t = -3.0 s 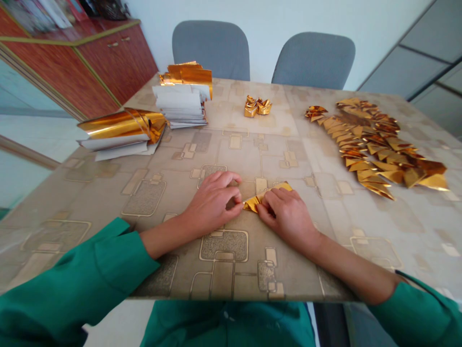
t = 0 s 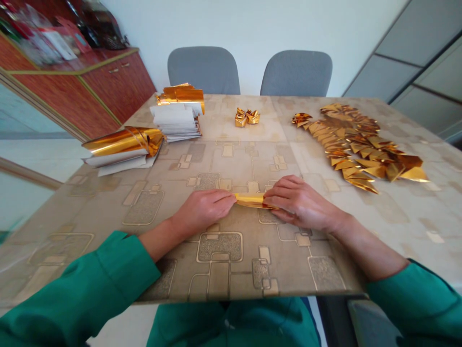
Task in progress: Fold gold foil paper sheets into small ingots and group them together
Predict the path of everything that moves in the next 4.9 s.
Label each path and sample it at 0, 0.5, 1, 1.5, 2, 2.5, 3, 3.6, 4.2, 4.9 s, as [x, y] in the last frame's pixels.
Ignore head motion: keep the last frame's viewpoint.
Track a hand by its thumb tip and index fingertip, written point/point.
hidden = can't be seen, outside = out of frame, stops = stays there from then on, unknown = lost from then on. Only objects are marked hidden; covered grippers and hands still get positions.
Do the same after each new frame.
folded gold foil paper: [250, 200] [241, 218] [241, 220] [247, 206] stops
left hand: [229, 203]/[234, 202] [235, 204]/[239, 205] [229, 210]/[232, 210] [250, 251]/[247, 226] [237, 229]/[235, 226] [233, 224]/[227, 229] [232, 220]/[227, 222] [232, 235]/[237, 230] [231, 236]/[237, 230] [223, 241]/[231, 233]
right hand: [271, 209]/[263, 206] [255, 243]/[249, 240] [255, 253]/[246, 245] [248, 236]/[249, 231] [250, 237]/[247, 225] [244, 216]/[252, 219] [243, 213]/[252, 217] [243, 214]/[252, 217] [246, 235]/[243, 230] [257, 227]/[259, 227]

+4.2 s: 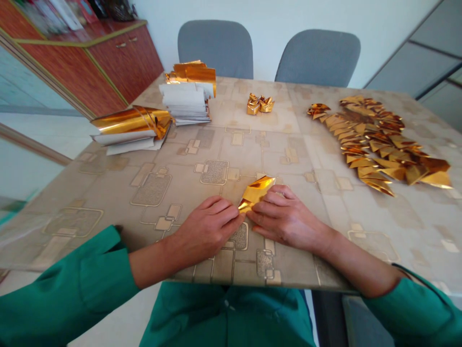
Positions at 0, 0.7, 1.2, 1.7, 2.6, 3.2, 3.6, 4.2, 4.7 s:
folded gold foil paper: [255, 194] [253, 196] [255, 194] [254, 196] [252, 197] [252, 202] [254, 198] [252, 203] [252, 202]
left hand: [237, 225]/[243, 219] [229, 229]/[237, 222] [248, 229]/[250, 220] [238, 232]/[240, 222] [244, 210]/[233, 211] [243, 206]/[248, 191] [243, 198]/[243, 199] [244, 223]/[245, 218] [245, 225]/[252, 215]
right hand: [252, 225]/[249, 220] [265, 218]/[266, 219] [257, 222]/[259, 220] [266, 218]/[266, 219] [265, 181]/[264, 188] [264, 195]/[265, 197] [266, 197]/[266, 203] [267, 212]/[263, 214] [259, 215]/[264, 213]

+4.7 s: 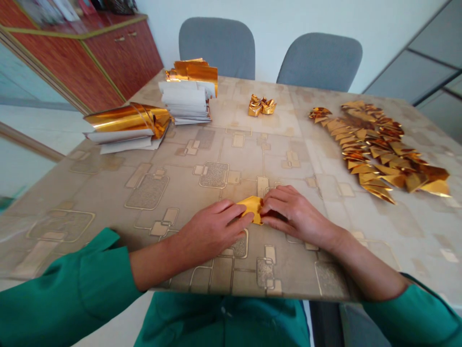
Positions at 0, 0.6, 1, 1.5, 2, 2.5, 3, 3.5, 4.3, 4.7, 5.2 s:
left hand: [244, 231]/[252, 221] [246, 228]/[248, 220] [246, 228]/[249, 218] [242, 225]/[247, 219] [237, 222]/[251, 211] [235, 226]/[250, 213] [234, 226]/[250, 211] [234, 226]/[250, 213] [226, 240]/[241, 219] [225, 240]/[240, 220] [228, 240]/[247, 216]
right hand: [260, 221]/[264, 219] [266, 222]/[266, 216] [269, 215]/[264, 216] [260, 201]/[259, 202] [257, 199]/[261, 201] [257, 198]/[262, 201] [260, 197]/[262, 195] [258, 198]/[258, 203] [259, 205]/[258, 202] [261, 200]/[258, 203] [260, 198]/[258, 201]

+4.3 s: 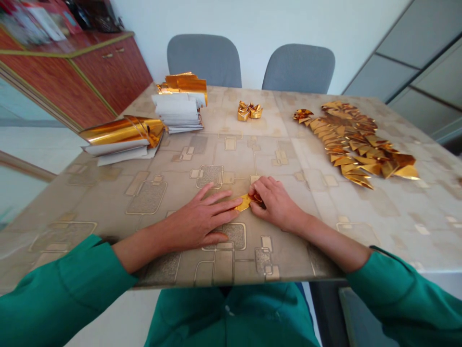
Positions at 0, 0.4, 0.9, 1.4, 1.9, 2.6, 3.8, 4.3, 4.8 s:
left hand: [226, 236]/[238, 216] [225, 236]/[237, 216] [227, 236]/[243, 212] [227, 237]/[238, 215] [226, 238]/[239, 216] [232, 234]/[242, 213] [244, 238]/[248, 209] [231, 246]/[241, 213] [223, 248]/[238, 214]

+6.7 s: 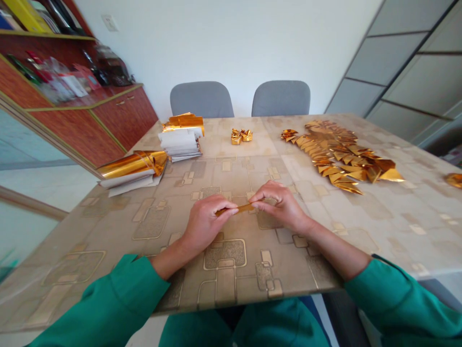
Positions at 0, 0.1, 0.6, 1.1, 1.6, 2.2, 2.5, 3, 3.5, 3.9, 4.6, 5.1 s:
folded gold foil paper: [244, 207] [246, 206] [247, 212] [251, 200] [239, 208] [233, 203] stops
left hand: [237, 210]/[238, 213] [237, 209]/[238, 213] [241, 212]/[242, 215] [233, 201]/[230, 205] [239, 205]/[245, 208] [237, 205]/[242, 207] [238, 206]/[242, 210] [244, 210]/[249, 213] [239, 206]/[247, 209] [239, 206]/[245, 210] [241, 209]/[242, 209] [242, 210]/[243, 208]
right hand: [251, 204]/[252, 206] [255, 200]/[253, 202] [249, 217]/[247, 211] [259, 204]/[257, 205] [249, 216]/[241, 214] [244, 219]/[241, 216] [241, 214]/[249, 216] stops

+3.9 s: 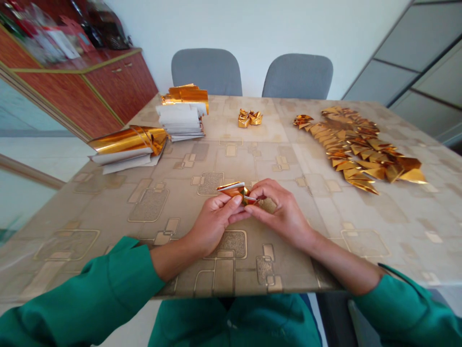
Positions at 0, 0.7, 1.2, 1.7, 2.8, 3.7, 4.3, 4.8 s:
left hand: [244, 197]/[250, 201] [246, 200]/[247, 200] [247, 201]/[248, 199] [243, 197]/[242, 194] [243, 197]/[242, 195] [244, 196]/[243, 194] [245, 196]/[231, 200] [247, 200]/[243, 198]
right hand: [248, 206]/[252, 203] [248, 205]/[256, 204] [250, 204]/[254, 205] [251, 201]/[256, 207] [251, 198]/[259, 210] [248, 203]/[262, 213] [251, 199]/[261, 211] [246, 206]/[252, 212]

